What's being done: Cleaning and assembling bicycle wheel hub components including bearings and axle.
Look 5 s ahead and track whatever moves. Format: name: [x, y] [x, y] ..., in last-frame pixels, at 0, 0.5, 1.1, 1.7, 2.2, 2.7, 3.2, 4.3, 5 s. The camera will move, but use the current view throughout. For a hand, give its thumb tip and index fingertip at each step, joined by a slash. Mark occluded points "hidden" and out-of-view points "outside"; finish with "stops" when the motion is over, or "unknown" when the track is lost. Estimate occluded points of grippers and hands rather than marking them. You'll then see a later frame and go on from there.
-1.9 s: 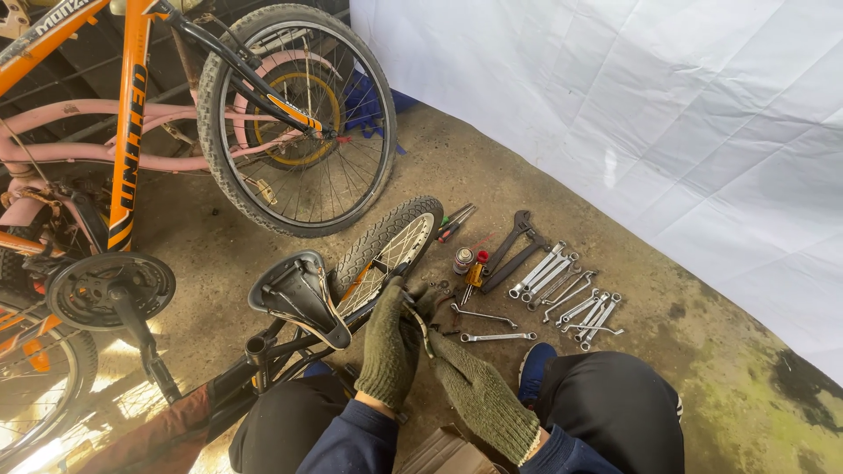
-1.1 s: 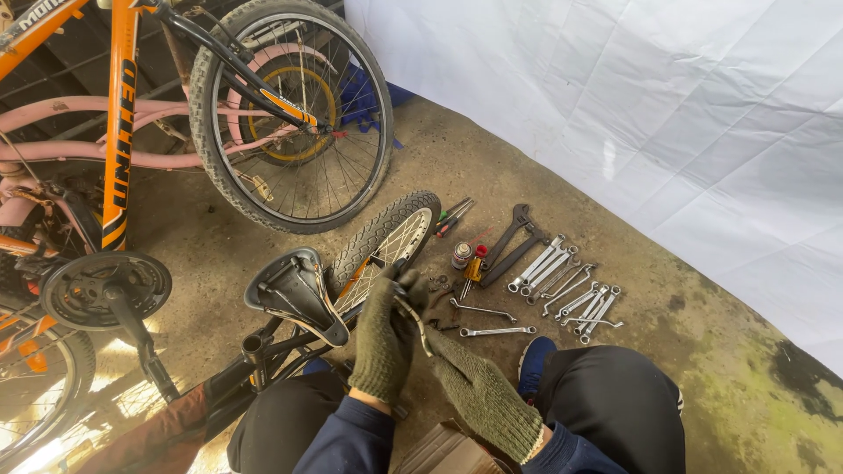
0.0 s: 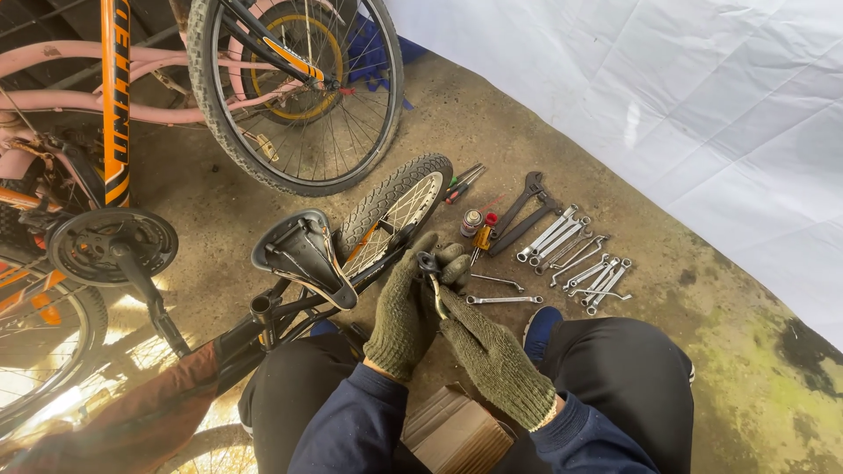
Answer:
black metal tubular bicycle part: [427, 265] [418, 266] [398, 264] [414, 269] [385, 261] [396, 266] [396, 264] [417, 279] [399, 275]
left hand: [408, 259]/[432, 235] [400, 247]/[419, 227] [382, 242]/[402, 226] [384, 247]/[421, 231] [358, 239]/[372, 217] [380, 250]/[381, 221] [379, 250]/[377, 220] [396, 252]/[413, 228] [386, 249]/[400, 227]
right hand: [449, 344]/[438, 305] [450, 355]/[438, 313] [446, 365]/[437, 328] [450, 361]/[442, 328] [449, 354]/[436, 321] [448, 344]/[437, 304] [446, 343]/[437, 303] [448, 332]/[445, 290] [444, 337]/[441, 294]

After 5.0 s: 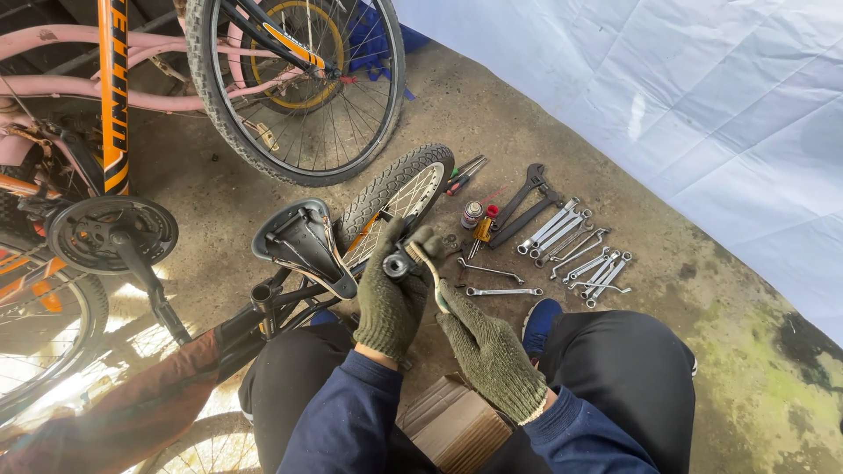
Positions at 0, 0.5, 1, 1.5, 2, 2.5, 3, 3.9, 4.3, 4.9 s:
toothbrush with green and white handle: [436, 278] [437, 270] [438, 268] [435, 274] [442, 271] [441, 274] [438, 277] [446, 265] stops
black metal tubular bicycle part: [398, 266] [408, 267] [418, 270] [407, 262] [429, 275] [416, 271] [404, 266] [433, 268] [412, 253] [431, 254]
left hand: [386, 239]/[400, 218] [395, 238]/[410, 219] [401, 240]/[415, 221] [380, 240]/[409, 220] [419, 255]/[420, 222] [411, 255]/[415, 216] [402, 253]/[408, 212] [418, 251]/[440, 241] [407, 248]/[399, 220] [416, 248]/[418, 225]
right hand: [443, 329]/[441, 286] [447, 324]/[442, 282] [448, 322]/[442, 279] [447, 327]/[440, 285] [451, 324]/[446, 284] [457, 325]/[447, 286] [458, 332]/[446, 295] [457, 318]/[453, 277] stops

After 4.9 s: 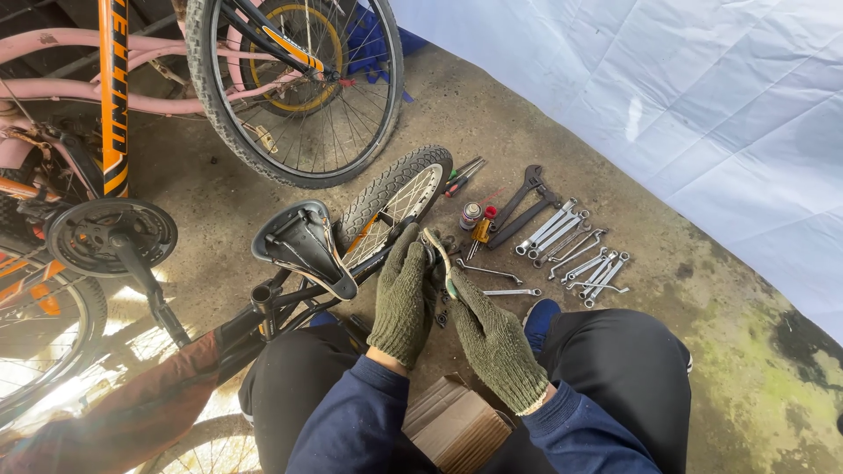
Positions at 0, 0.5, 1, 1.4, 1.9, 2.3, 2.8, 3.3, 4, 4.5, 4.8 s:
toothbrush with green and white handle: [447, 265] [439, 274] [441, 271] [434, 276] [426, 278] [433, 275] [429, 276] [434, 276] [434, 278] [431, 285] [437, 275]
black metal tubular bicycle part: [429, 255] [430, 246] [435, 247] [427, 245] [412, 241] [429, 246] [413, 239] [426, 246] [409, 237] [388, 234] [425, 244]
left hand: [415, 250]/[416, 226] [415, 250]/[416, 227] [426, 251]/[417, 224] [416, 249]/[419, 235] [401, 244]/[402, 232] [416, 246]/[419, 229] [406, 248]/[410, 225] [408, 244]/[418, 226] [391, 234]/[408, 217] [370, 232]/[382, 212] [407, 240]/[413, 221]
right hand: [456, 319]/[452, 274] [445, 321]/[445, 280] [453, 321]/[448, 279] [444, 325]/[441, 287] [440, 329]/[433, 290] [444, 323]/[439, 284] [444, 327]/[436, 288] [444, 327]/[437, 288] [450, 322]/[444, 284] [454, 325]/[443, 290] [452, 318]/[448, 293]

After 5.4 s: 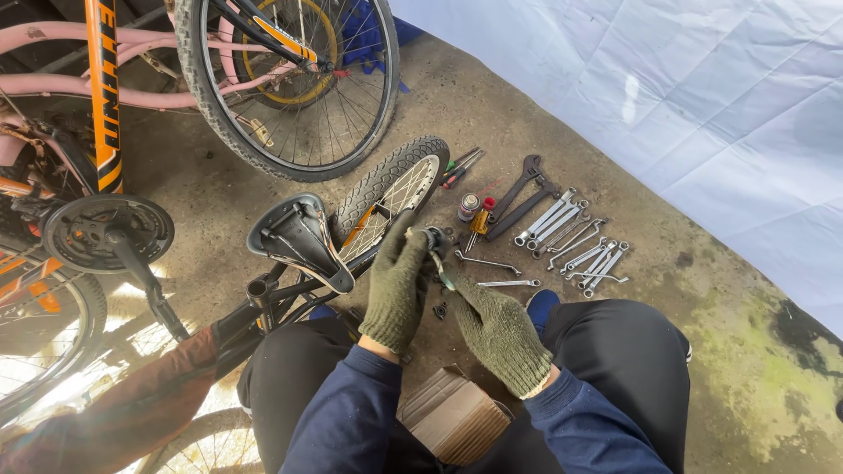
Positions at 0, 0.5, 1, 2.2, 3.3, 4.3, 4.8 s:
toothbrush with green and white handle: [440, 269] [434, 273] [431, 275] [437, 271] [459, 252] [455, 256] [451, 260]
black metal tubular bicycle part: [433, 240] [418, 236] [410, 235] [434, 244] [424, 234] [422, 235] [416, 240]
left hand: [415, 236]/[403, 217] [408, 235]/[398, 213] [399, 235]/[395, 213] [420, 244]/[419, 221] [420, 243]/[413, 212] [431, 248]/[409, 212] [407, 240]/[406, 213]
right hand: [453, 310]/[449, 281] [452, 305]/[451, 282] [450, 319]/[438, 280] [448, 315]/[440, 276] [463, 296]/[460, 270] [472, 289]/[462, 269] [454, 302]/[453, 282]

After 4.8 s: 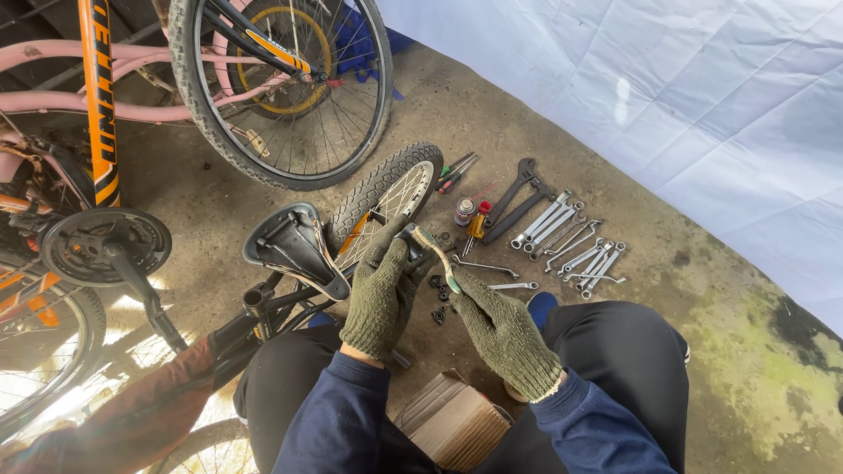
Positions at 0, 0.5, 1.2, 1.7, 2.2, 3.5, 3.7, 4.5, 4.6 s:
toothbrush with green and white handle: [445, 262] [442, 264] [439, 264] [445, 261] [452, 255] [456, 251] [465, 246] [453, 256] [450, 258]
left hand: [401, 243]/[400, 217] [395, 247]/[395, 221] [393, 244]/[412, 224] [394, 242]/[408, 224] [405, 248]/[401, 217] [426, 249]/[407, 222] [420, 245]/[414, 217] [415, 242]/[407, 213] [404, 239]/[391, 211]
right hand: [448, 304]/[447, 285] [455, 311]/[452, 272] [455, 307]/[452, 271] [460, 306]/[456, 274] [460, 294]/[456, 267] [469, 284]/[474, 258] [474, 279]/[472, 254] [461, 293]/[456, 276] [465, 292]/[455, 278]

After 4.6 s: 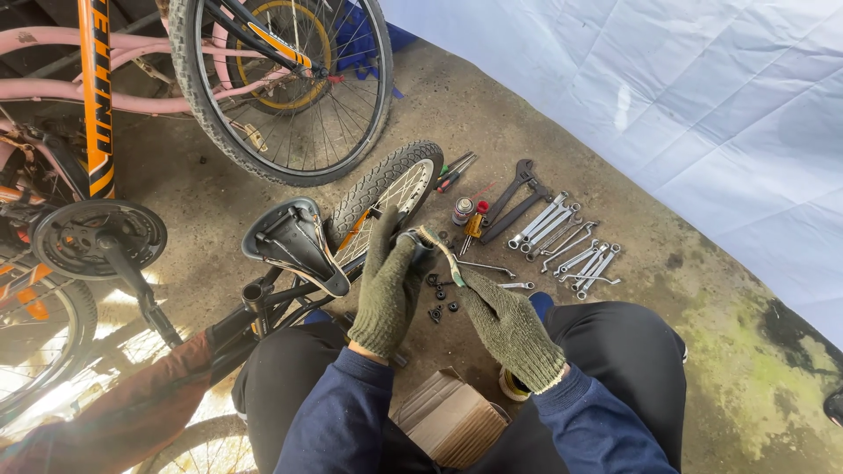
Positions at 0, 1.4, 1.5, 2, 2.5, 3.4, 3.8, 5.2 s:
toothbrush with green and white handle: [452, 259] [443, 266] [439, 265] [439, 267] [441, 267] [431, 273] [438, 277] [425, 285]
black metal tubular bicycle part: [414, 245] [422, 257] [409, 248] [410, 251] [412, 251] [405, 252] stops
left hand: [406, 239]/[393, 211] [408, 245]/[413, 219] [396, 244]/[401, 216] [395, 245]/[402, 218] [403, 244]/[406, 219] [400, 243]/[394, 215] [422, 254]/[411, 219] [403, 244]/[392, 217]
right hand: [466, 294]/[456, 279] [459, 312]/[453, 279] [455, 314]/[450, 282] [454, 315]/[447, 282] [459, 320]/[449, 287] [453, 324]/[443, 295] [457, 321]/[449, 294] [461, 319]/[446, 316]

